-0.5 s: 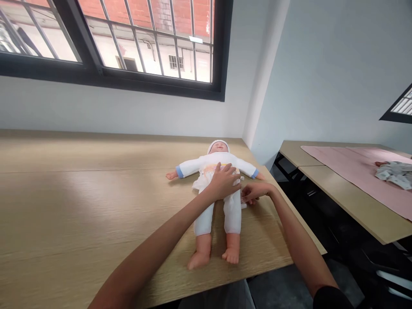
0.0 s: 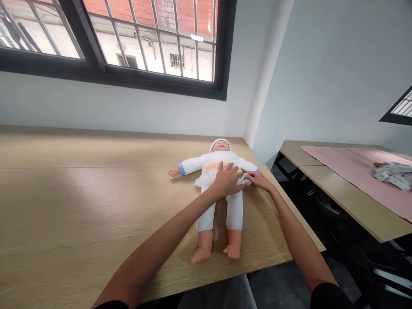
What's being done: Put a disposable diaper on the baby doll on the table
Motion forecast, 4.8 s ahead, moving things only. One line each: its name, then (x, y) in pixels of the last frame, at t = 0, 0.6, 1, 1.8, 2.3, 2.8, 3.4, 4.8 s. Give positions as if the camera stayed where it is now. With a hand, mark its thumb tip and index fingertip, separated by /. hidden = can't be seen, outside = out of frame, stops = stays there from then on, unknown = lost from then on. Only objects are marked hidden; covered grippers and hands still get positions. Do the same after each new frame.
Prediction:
left hand: (245, 185)/(242, 180) (243, 175)/(240, 178) (241, 176)/(240, 180) (247, 173)/(241, 175) (244, 173)/(241, 176) (241, 174)/(243, 176) (245, 176)/(245, 178) (247, 182)/(247, 187)
right hand: (244, 176)/(247, 182) (247, 175)/(246, 170) (246, 177)/(244, 169) (252, 173)/(251, 168) (251, 175)/(252, 170) (252, 175)/(252, 169) (253, 172)/(254, 169) (252, 164)/(257, 167)

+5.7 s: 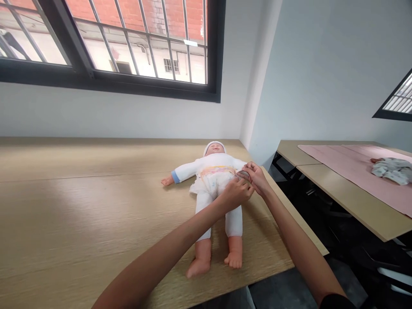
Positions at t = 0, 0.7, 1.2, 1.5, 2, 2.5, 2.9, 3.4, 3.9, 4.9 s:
left hand: (244, 188)/(245, 193) (248, 196)/(247, 198) (249, 188)/(242, 175) (232, 186)/(226, 176) (189, 190)/(193, 185) (194, 184)/(192, 184) (185, 180)/(187, 179) (195, 170)/(193, 173) (197, 179)/(193, 178) (201, 172)/(196, 169)
right hand: (242, 168)/(250, 171) (237, 164)/(237, 168) (243, 164)/(245, 168) (235, 173)/(236, 169) (243, 163)/(243, 167) (243, 166)/(242, 168) (243, 166)/(242, 169) (192, 176)/(198, 173) (201, 170)/(207, 177) (199, 181)/(196, 178)

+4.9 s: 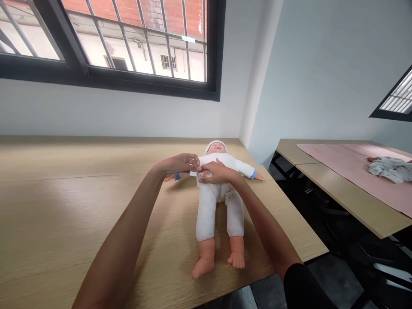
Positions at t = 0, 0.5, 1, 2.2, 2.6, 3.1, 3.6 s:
left hand: (203, 172)/(198, 169) (214, 168)/(208, 167) (220, 167)/(211, 167) (214, 175)/(213, 169) (214, 175)/(205, 173) (216, 175)/(214, 171) (211, 174)/(203, 176)
right hand: (201, 181)/(198, 178) (211, 176)/(211, 167) unknown

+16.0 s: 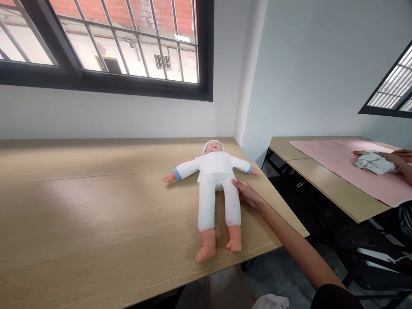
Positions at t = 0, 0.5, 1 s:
white disposable diaper with orange print: hidden (227, 271) (211, 272)
right hand: (232, 180)/(229, 187) (249, 195)/(248, 189) (232, 237)/(226, 233)

